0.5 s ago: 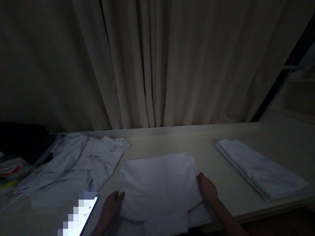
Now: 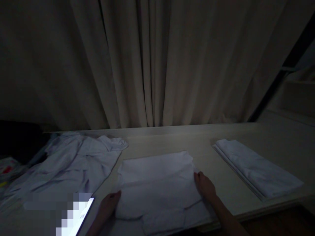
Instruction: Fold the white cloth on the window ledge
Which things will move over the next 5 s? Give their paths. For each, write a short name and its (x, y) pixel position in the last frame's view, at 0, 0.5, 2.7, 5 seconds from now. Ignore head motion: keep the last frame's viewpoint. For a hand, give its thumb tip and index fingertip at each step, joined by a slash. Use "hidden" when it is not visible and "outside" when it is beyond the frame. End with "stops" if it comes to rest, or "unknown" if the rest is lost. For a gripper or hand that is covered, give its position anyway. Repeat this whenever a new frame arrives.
white collared shirt: (157, 192) (155, 181) (158, 184) (159, 180)
left hand: (120, 191)/(118, 197) (123, 167)/(121, 173) unknown
right hand: (196, 174)/(197, 179) (188, 157)/(189, 160) (196, 179)/(196, 174) (197, 188)/(194, 182)

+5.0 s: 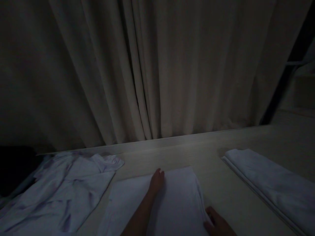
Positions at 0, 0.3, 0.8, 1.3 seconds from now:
white collared shirt: (157, 210) (153, 213) (137, 230) (124, 232)
left hand: (164, 171)/(161, 170) (185, 170)/(178, 173) (156, 170)/(157, 170) (110, 195)/(110, 199)
right hand: (207, 224)/(203, 212) (198, 220)/(193, 207) (152, 228)/(149, 209) outside

